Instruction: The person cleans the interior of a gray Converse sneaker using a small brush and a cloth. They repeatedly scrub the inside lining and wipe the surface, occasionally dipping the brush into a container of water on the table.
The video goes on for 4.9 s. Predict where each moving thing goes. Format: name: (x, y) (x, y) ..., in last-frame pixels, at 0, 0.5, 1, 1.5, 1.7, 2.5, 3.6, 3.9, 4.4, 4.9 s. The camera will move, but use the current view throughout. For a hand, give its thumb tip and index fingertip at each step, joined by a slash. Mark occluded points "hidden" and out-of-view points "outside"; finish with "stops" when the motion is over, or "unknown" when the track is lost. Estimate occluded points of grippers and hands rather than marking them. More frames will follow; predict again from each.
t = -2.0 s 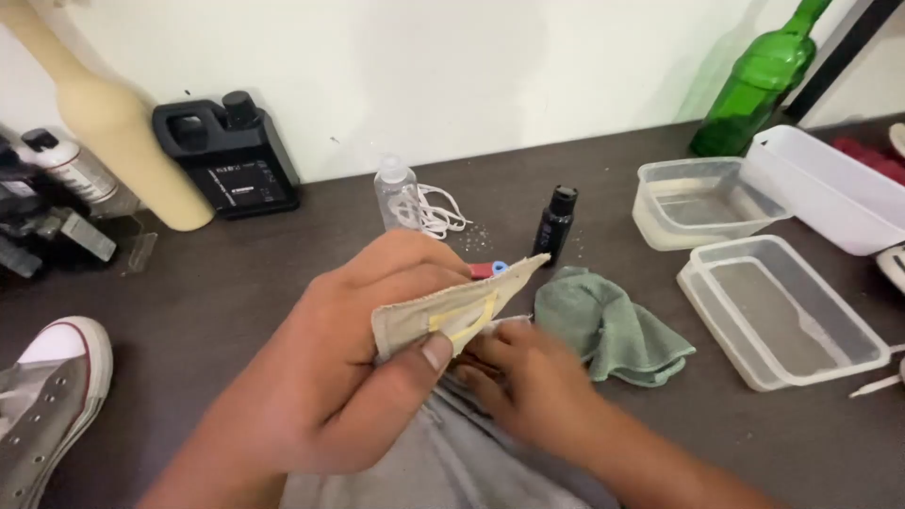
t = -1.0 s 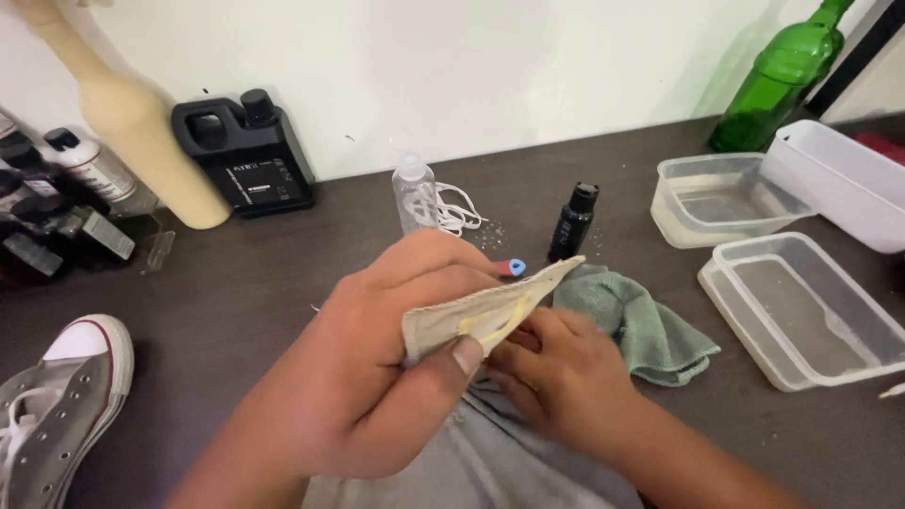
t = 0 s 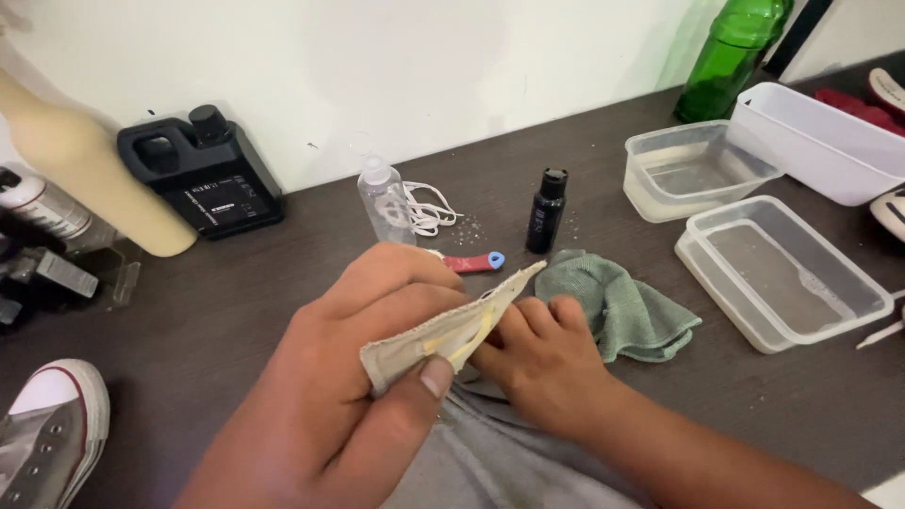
gray unlaced Converse sneaker: (438, 344) (448, 364) (314, 376) (346, 436) (365, 444) (370, 439) (262, 389) (264, 376) (277, 373) (319, 409)
brown wooden scrub brush: (492, 341) (502, 388) (504, 342) (552, 339) (531, 338) (501, 351) stops
green cloth: (622, 307) (622, 307) (622, 307) (622, 307) (622, 307) (593, 292) outside (330, 391) (367, 402) (364, 462)
left hand: (451, 354)/(495, 334) (464, 372)/(493, 370) (270, 391)/(338, 356) (288, 476)/(360, 396) (311, 487)/(377, 389) (319, 474)/(389, 399) (233, 406)/(291, 413) (238, 382)/(261, 416) (243, 381)/(264, 423) (278, 440)/(358, 390)
right hand: (489, 345)/(476, 339) (482, 363)/(496, 385) (518, 351)/(494, 320) (571, 342)/(550, 285) (552, 332)/(538, 306) (588, 290)/(605, 238) (380, 461)/(367, 454) (395, 406)/(369, 390) (422, 424)/(413, 416) (416, 450)/(406, 444)

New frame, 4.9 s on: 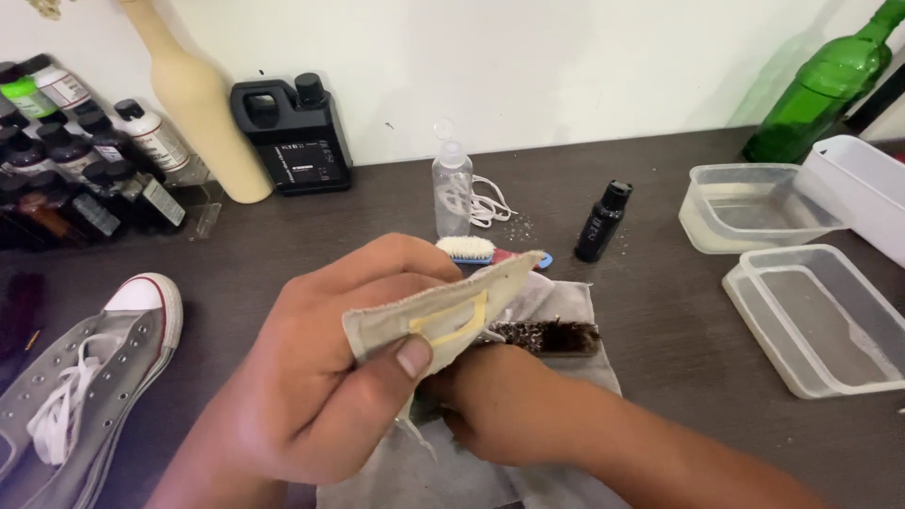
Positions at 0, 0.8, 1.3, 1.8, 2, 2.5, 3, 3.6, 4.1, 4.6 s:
gray unlaced Converse sneaker: (433, 328) (417, 325) (393, 334) (451, 352) (438, 352) (386, 318) (406, 342) (352, 311) (368, 319) (373, 351)
green cloth: (428, 399) (463, 422) (414, 385) (431, 409) (438, 420) (410, 387) (400, 392) (382, 404) (381, 417) (380, 456)
left hand: (415, 336)/(454, 326) (397, 337)/(426, 341) (371, 337)/(424, 331) (433, 358)/(468, 362) (418, 358)/(451, 363) (358, 310)/(383, 335) (390, 351)/(430, 364) (332, 295)/(380, 296) (342, 325)/(383, 344) (337, 358)/(393, 360)
right hand: (448, 417)/(439, 411) (454, 405)/(421, 387) (457, 411)/(418, 381) (449, 397)/(444, 394) (445, 398)/(447, 409) (440, 407)/(406, 399) (415, 410)/(387, 397) (486, 384)/(420, 355) (424, 404)/(410, 398) (461, 419)/(446, 440)

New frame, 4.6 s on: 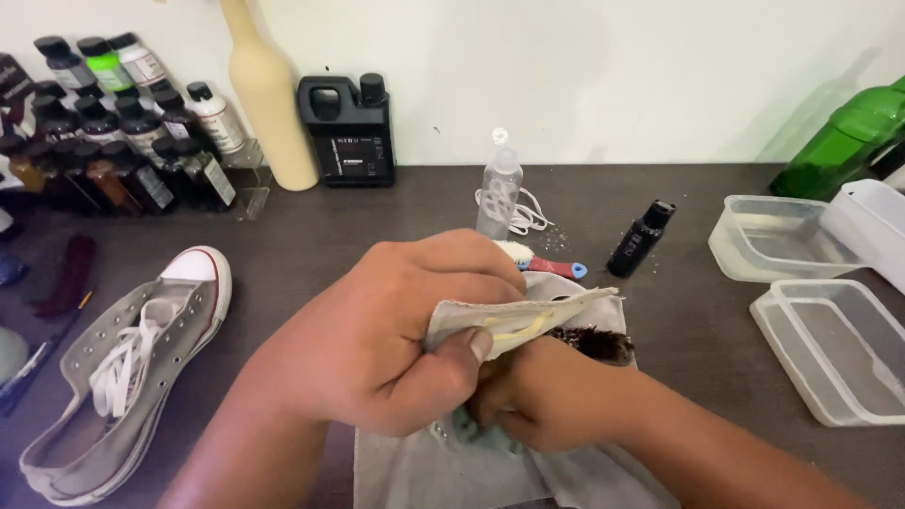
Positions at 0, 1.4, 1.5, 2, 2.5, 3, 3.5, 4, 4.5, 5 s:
gray unlaced Converse sneaker: (498, 328) (526, 335) (529, 337) (540, 341) (538, 334) (525, 314) (534, 329) (536, 315) (546, 317) (594, 310)
brown wooden scrub brush: (590, 344) (590, 344) (590, 344) (590, 344) (590, 344) (590, 344) (590, 344) (590, 344) (573, 355) (572, 355)
green cloth: (481, 428) hidden hidden hidden hidden (567, 414) (703, 295) (746, 319) stops
left hand: (473, 330)/(509, 338) (492, 352)/(542, 343) (500, 354)/(545, 342) (509, 356)/(554, 353) (508, 352)/(551, 351) (504, 328)/(535, 345) (544, 329)/(534, 350) (555, 312)/(542, 330) (566, 311)/(568, 317) (591, 309)/(590, 292)
right hand: (513, 414)/(498, 432) (520, 434)/(530, 438) (522, 440)/(532, 442) (512, 413)/(519, 420) (519, 415)/(519, 427) (633, 432)/(563, 397) (719, 333)/(698, 287) (626, 368)/(613, 319) (598, 387)/(599, 352) (598, 371)/(579, 329)

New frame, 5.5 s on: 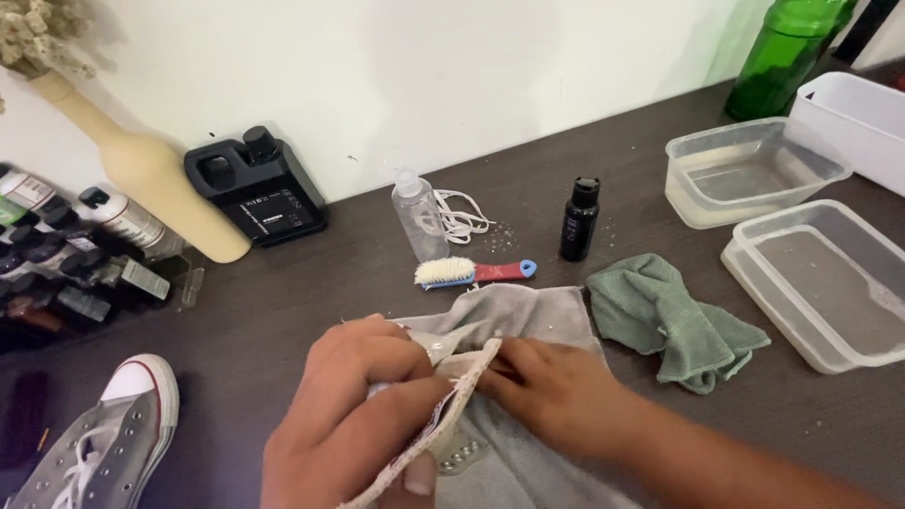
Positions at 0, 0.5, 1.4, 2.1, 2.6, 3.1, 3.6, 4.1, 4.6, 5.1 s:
gray unlaced Converse sneaker: (445, 403) (466, 398) (473, 406) (468, 413) (449, 415) (405, 401) (422, 392) (427, 394) (428, 395) (449, 408)
brown wooden scrub brush: (503, 370) (509, 409) (488, 363) (496, 370) (526, 345) (478, 390) (485, 372) (493, 344) (480, 386) (501, 400)
left hand: (425, 417)/(453, 409) (476, 404)/(475, 406) (468, 449)/(475, 418) (442, 467)/(475, 419) (433, 468)/(463, 414) (381, 425)/(432, 366) (392, 414)/(438, 380) (401, 426)/(440, 376) (404, 427)/(454, 376) (426, 439)/(475, 397)
right hand: (495, 397)/(468, 370) (494, 423)/(475, 410) (488, 393)/(471, 373) (484, 408)/(492, 390) (541, 370)/(515, 326) (505, 415)/(475, 363) (487, 388)/(464, 348) (484, 370)/(461, 348) (469, 408)/(461, 390) (467, 406)/(445, 392)

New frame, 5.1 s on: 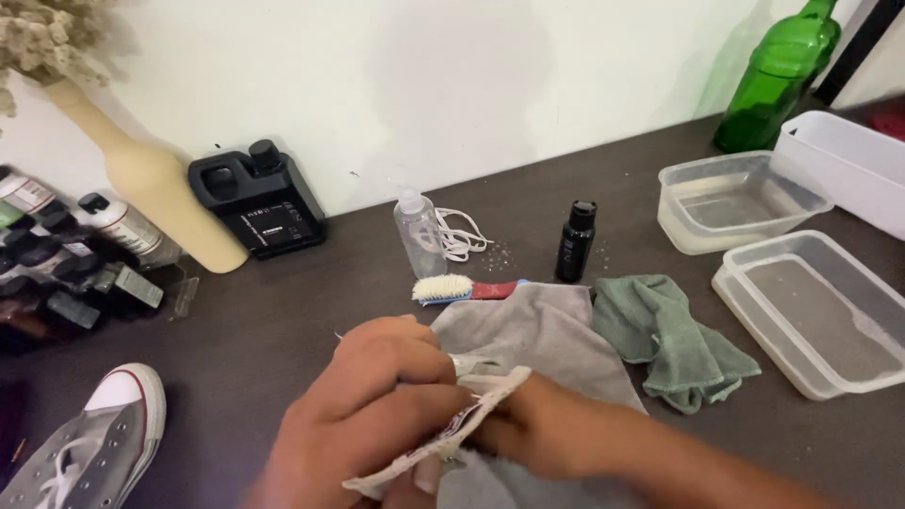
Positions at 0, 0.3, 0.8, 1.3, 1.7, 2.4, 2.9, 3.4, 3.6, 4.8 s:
gray unlaced Converse sneaker: (455, 421) (440, 414) (440, 422) (476, 441) (455, 440) (447, 431) (417, 428) (392, 418) (384, 414) (370, 390)
brown wooden scrub brush: (498, 420) (489, 386) (475, 422) hidden hidden (489, 409) (483, 408) (466, 382) (459, 379) (461, 374)
left hand: (436, 451)/(479, 412) (416, 444)/(463, 403) (414, 449)/(456, 407) (455, 457)/(501, 422) (438, 463)/(473, 411) (426, 464)/(468, 402) (399, 453)/(442, 408) (372, 447)/(428, 398) (363, 430)/(415, 384) (344, 396)/(379, 389)
right hand: (463, 426)/(442, 411) (476, 421)/(463, 395) (462, 446)/(454, 426) (461, 423)/(473, 429) (460, 420)/(469, 408) (460, 405)/(448, 406) (472, 429)/(454, 385) (465, 408)/(447, 380) (474, 399)/(450, 364) (462, 416)/(429, 374)

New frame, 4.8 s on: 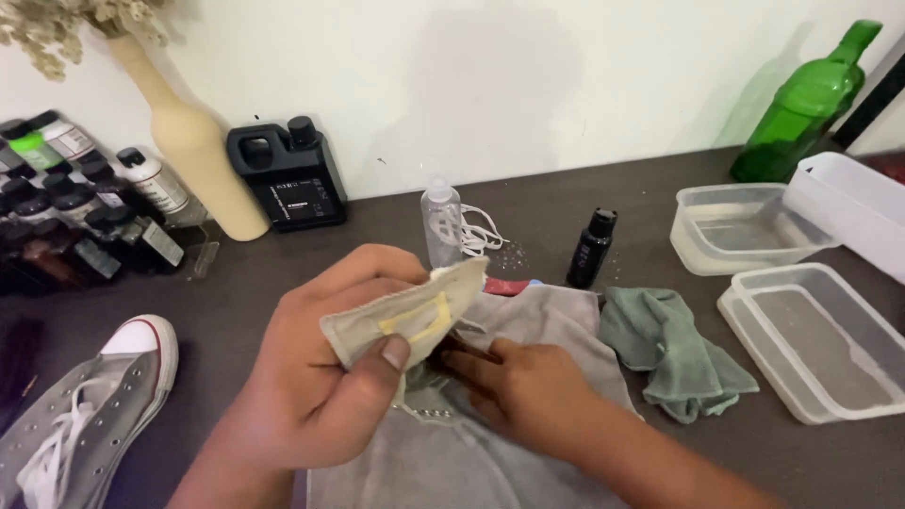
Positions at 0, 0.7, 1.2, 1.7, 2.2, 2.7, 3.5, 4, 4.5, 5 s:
gray unlaced Converse sneaker: (417, 334) (416, 330) (407, 328) (429, 345) (411, 332) (402, 327) (407, 326) (455, 354) (449, 345) (395, 341)
brown wooden scrub brush: (471, 356) (470, 351) (460, 346) (469, 395) (469, 359) (464, 355) (455, 345) (469, 396) (477, 356) (523, 354)
left hand: (400, 332)/(421, 338) (399, 335)/(421, 334) (389, 329)/(419, 321) (411, 355)/(450, 328) (393, 334)/(431, 322) (380, 329)/(422, 316) (392, 329)/(422, 312) (441, 368)/(473, 346) (434, 351)/(462, 333) (356, 341)/(395, 314)
right hand: (468, 396)/(440, 353) (471, 390)/(445, 359) (473, 385)/(457, 334) (465, 378)/(436, 382) (471, 401)/(441, 357) (477, 383)/(457, 332) (479, 377)/(448, 334) (465, 374)/(459, 395) (475, 396)/(454, 356) (540, 364)/(507, 331)

